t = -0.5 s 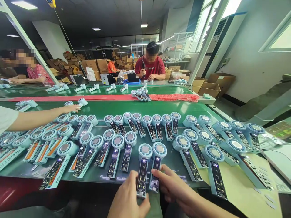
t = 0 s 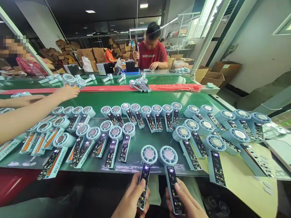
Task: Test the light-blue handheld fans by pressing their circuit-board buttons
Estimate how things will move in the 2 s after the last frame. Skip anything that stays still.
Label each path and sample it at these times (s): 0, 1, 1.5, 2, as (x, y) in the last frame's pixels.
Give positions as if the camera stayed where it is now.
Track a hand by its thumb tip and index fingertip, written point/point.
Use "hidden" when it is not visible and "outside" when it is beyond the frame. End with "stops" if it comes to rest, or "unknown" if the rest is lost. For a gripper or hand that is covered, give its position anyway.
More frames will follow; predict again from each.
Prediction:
light-blue handheld fan: (145, 174) (149, 179) stops
left hand: (144, 177)/(147, 175) (149, 183)/(148, 177) (150, 184)/(149, 176) (151, 185)/(149, 177)

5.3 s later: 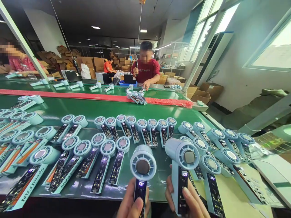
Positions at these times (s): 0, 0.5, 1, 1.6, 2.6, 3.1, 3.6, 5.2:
light-blue handheld fan: hidden (142, 183) (142, 184) (148, 184) (152, 101) stops
light-blue handheld fan: (183, 174) (178, 175) (174, 177) (170, 176) (158, 101) stops
light-blue handheld fan: (105, 163) (105, 163) (105, 163) (105, 163) (105, 163) (105, 163) (107, 167) (128, 207)
light-blue handheld fan: (119, 159) (119, 159) (119, 159) (119, 159) (119, 159) (119, 159) (119, 159) (150, 209)

